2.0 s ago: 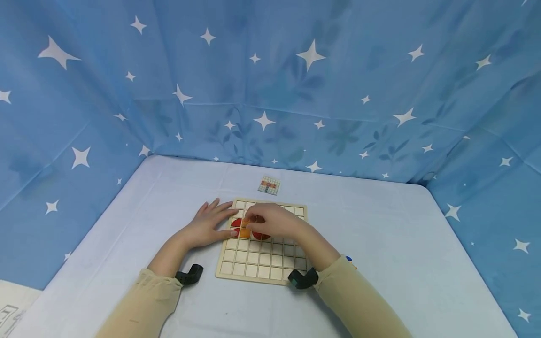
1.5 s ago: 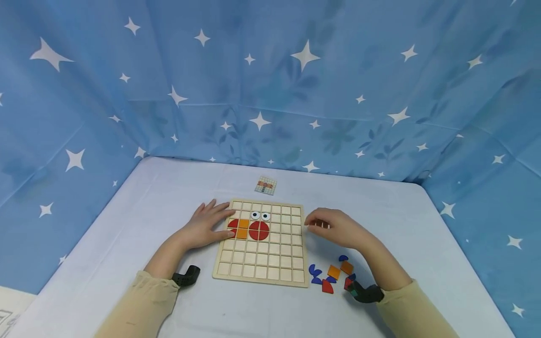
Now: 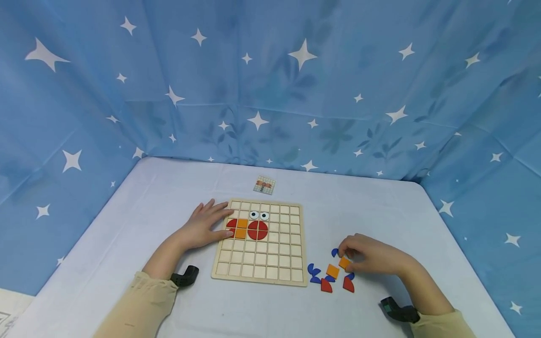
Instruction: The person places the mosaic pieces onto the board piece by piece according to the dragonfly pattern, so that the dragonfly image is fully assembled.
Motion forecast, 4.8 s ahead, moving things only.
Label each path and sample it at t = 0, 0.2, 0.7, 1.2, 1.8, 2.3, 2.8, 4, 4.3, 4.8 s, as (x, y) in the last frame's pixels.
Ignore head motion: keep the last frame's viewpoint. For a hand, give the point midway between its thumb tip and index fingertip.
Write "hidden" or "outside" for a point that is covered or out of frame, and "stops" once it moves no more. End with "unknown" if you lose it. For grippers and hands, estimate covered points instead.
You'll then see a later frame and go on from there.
orange square tile: (345, 264) (345, 259) (345, 256) (339, 247) (305, 223) (284, 221) (275, 226) stops
right hand: (347, 264) (347, 260) (348, 260) (345, 251) (310, 226) (288, 223) (279, 227) (304, 219) (326, 234) (344, 270)

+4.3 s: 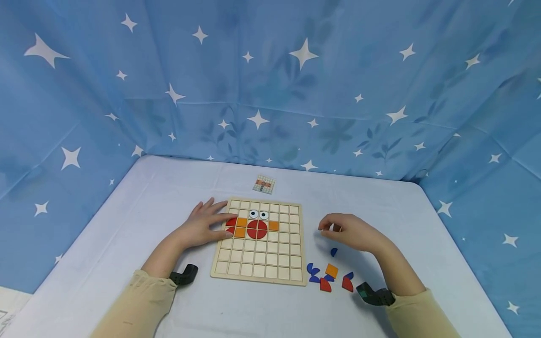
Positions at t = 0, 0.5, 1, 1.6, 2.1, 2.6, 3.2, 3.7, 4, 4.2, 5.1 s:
red quarter-circle tile: (347, 284) (347, 284) (346, 271) (344, 260) (345, 259) (337, 248) (299, 226) (286, 225) (284, 225) stops
right hand: (325, 234) (343, 269) (346, 274) (345, 264) (345, 262) (338, 251) (300, 229) (287, 228) stops

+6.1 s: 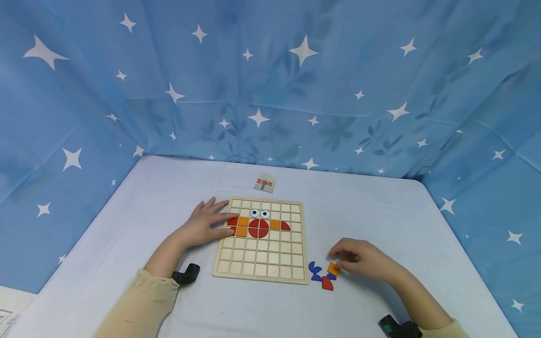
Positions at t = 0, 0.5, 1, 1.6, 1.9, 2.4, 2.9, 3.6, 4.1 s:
orange square tile: (334, 269) (333, 269) (330, 263) (319, 251) (302, 242) (282, 233) (276, 235) stops
right hand: (336, 262) (334, 272) (333, 266) (321, 254) (305, 243) (284, 235) (279, 236) (287, 235) (317, 261)

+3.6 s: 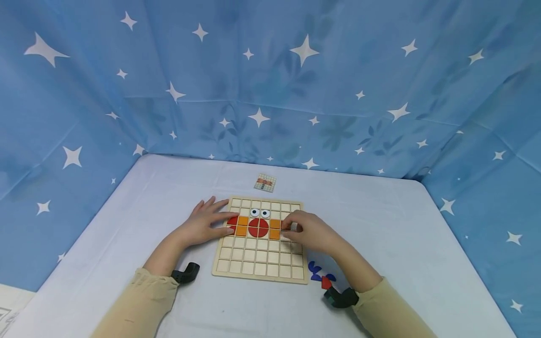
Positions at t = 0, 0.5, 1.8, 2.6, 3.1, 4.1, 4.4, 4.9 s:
red quarter-circle tile: (326, 283) (326, 283) (323, 268) (311, 247) (290, 234) (285, 234) stops
right hand: (287, 235) (317, 261) (325, 271) (314, 252) (293, 239) (285, 237) (285, 235) (299, 229)

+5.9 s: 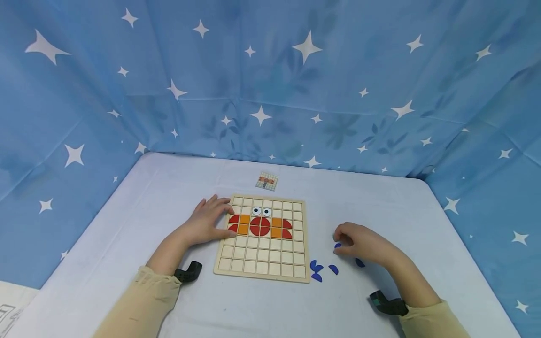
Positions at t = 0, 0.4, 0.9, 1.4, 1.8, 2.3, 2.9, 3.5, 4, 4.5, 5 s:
blue semicircle tile: (338, 246) (337, 246) (335, 244) (325, 243) (295, 237) (260, 238) (255, 243) stops
right hand: (340, 248) (341, 248) (340, 246) (331, 246) (300, 241) (266, 241) (258, 246) (257, 244) (259, 244) (294, 239) (344, 250)

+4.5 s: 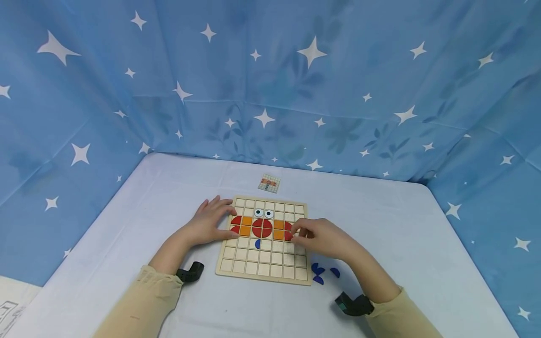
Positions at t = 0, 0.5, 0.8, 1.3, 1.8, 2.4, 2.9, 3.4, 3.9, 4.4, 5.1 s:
blue semicircle tile: (336, 272) (336, 272) (336, 272) (334, 271) (334, 270) (334, 264) (314, 248) (281, 240) (266, 242) stops
right hand: (296, 241) (346, 253) (348, 262) (338, 272) (335, 273) (336, 267) (317, 253) (283, 244) (267, 245) (268, 245) (271, 240)

